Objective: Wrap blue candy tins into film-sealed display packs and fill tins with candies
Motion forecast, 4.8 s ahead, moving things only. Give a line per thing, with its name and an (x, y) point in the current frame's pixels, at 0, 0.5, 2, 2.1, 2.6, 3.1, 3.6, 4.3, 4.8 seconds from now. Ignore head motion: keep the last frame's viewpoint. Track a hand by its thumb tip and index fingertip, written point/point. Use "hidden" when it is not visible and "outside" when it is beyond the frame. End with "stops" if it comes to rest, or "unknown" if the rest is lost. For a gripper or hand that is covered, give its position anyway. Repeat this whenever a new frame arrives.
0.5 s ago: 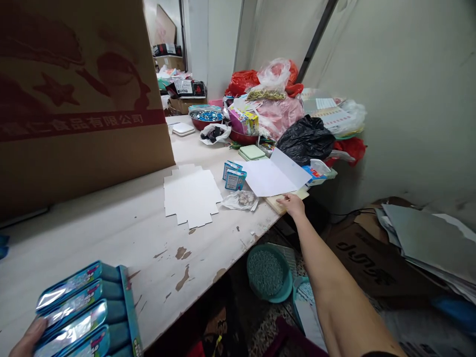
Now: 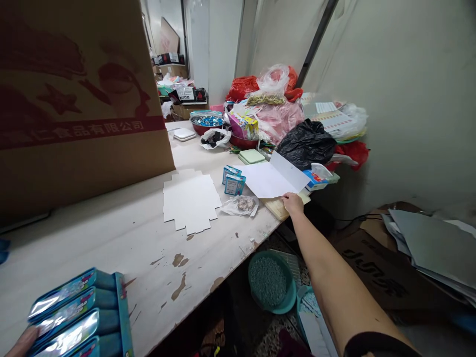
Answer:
clear plastic film sleeve: (277, 205) (247, 211) outside (34, 230) (88, 264) (70, 271) (73, 273) (56, 279) (50, 275)
right hand: (282, 197)/(282, 198) (222, 239)/(226, 240) unknown

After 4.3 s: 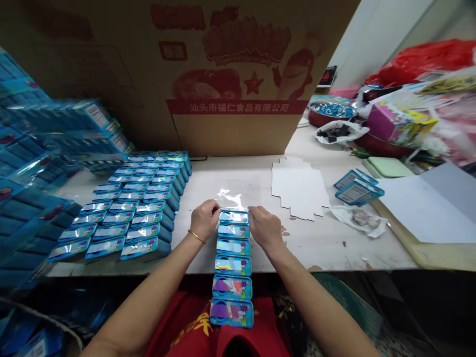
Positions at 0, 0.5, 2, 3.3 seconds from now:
display pack of blue candy tins: (232, 266) (232, 266) (231, 266) (231, 234)
clear plastic film sleeve: (234, 194) (238, 191) (235, 227) (230, 236)
left hand: (220, 210)/(220, 213) (220, 214)/(220, 217) (213, 256)/(211, 258) (206, 272)/(201, 278)
right hand: (252, 214)/(248, 213) (254, 218)/(248, 213) (253, 261)/(255, 267) (227, 296)/(220, 303)

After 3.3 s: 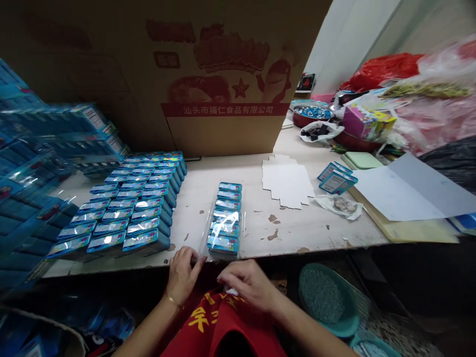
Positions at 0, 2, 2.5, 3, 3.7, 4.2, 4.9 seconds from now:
display pack of blue candy tins: (226, 219) (12, 71) (53, 87) stops
clear plastic film sleeve: (225, 220) outside (33, 82) hidden hidden hidden hidden
white and blue folding cardboard tray: (287, 181) hidden hidden (282, 171) (243, 228) (238, 231) (245, 231)
right hand: (225, 270)/(219, 278) (25, 27)/(41, 42) (104, 91)/(103, 93) (278, 207)/(282, 186) (225, 268)/(225, 265) (247, 270)/(235, 264) (257, 251)/(253, 249)

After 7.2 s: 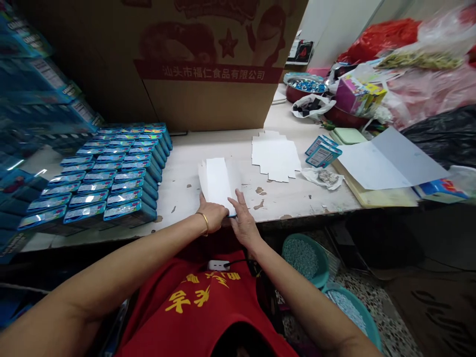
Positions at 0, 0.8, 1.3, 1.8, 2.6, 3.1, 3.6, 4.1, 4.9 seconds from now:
white and blue folding cardboard tray: (219, 184) (203, 210) (200, 239) (199, 239) (199, 244) (197, 244) (199, 246) (211, 198) (213, 200)
left hand: (222, 221)/(225, 220) (190, 187)/(182, 177) (180, 203)/(187, 197) (190, 201)/(194, 204) (195, 202)/(193, 196) (186, 180)/(193, 198) (189, 192)/(189, 197) (205, 220)/(208, 203) (197, 199)/(196, 190)
right hand: (237, 219)/(228, 198) (185, 256)/(195, 254) (204, 208)/(195, 204) (211, 198)/(208, 196) (208, 199)/(203, 194) (204, 192)/(207, 200) (198, 203)/(194, 201) unknown

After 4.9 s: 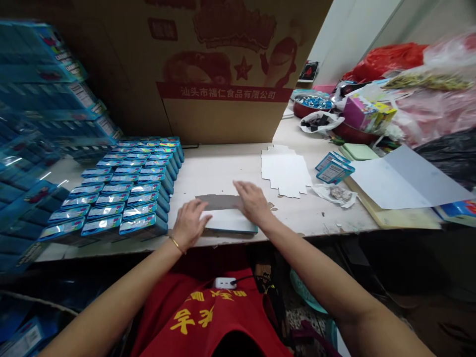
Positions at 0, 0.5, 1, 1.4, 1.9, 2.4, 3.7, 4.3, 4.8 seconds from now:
white and blue folding cardboard tray: (225, 216) (224, 219) (225, 226) (221, 220) (207, 218) stops
bunch of four blue candy tins: (145, 209) (145, 209) (145, 209) (145, 209) (145, 209) (144, 211) (159, 222) (235, 197) (226, 200)
left hand: (211, 215)/(209, 206) (212, 214)/(213, 207) (210, 216)/(212, 217) (214, 218)/(213, 211) (134, 254)/(116, 246) (140, 243)/(121, 235) (156, 249)/(132, 205) (234, 222)/(217, 173) (225, 228)/(210, 187)
right hand: (234, 208)/(233, 196) (237, 214)/(233, 205) (238, 207)/(233, 204) (231, 215)/(239, 200) (134, 215)/(137, 188) (151, 190)/(156, 184) (166, 202)/(166, 192) (244, 184)/(233, 181) (221, 188)/(226, 170)

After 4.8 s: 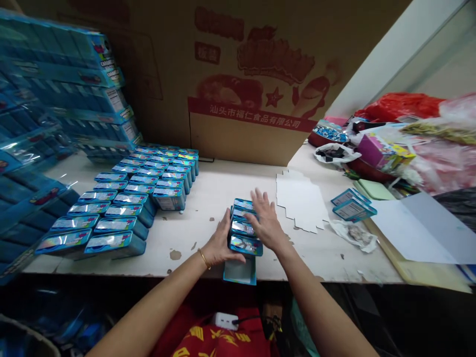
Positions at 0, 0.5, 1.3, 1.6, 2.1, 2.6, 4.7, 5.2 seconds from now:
white and blue folding cardboard tray: (241, 256) (241, 256) (241, 256) (241, 256) (240, 272) (242, 278) hidden (263, 247)
bunch of four blue candy tins: (245, 227) (246, 220) (246, 220) (246, 220) (246, 220) (246, 220) hidden (236, 217)
pair of blue candy tins: (170, 194) (167, 194) (160, 198) (186, 206) (247, 273) (246, 274) hidden (224, 256)
left hand: (245, 262)/(231, 211) (159, 230)/(149, 215) (177, 243)/(168, 223) (181, 262)/(178, 240) (222, 279)/(227, 266) (224, 280)/(232, 274) unknown
right hand: (246, 217)/(251, 196) (161, 200)/(175, 167) (160, 212)/(160, 184) (184, 222)/(184, 185) (249, 301)/(251, 265) (250, 301)/(243, 272) (411, 256)/(412, 256) (406, 251)/(410, 251)

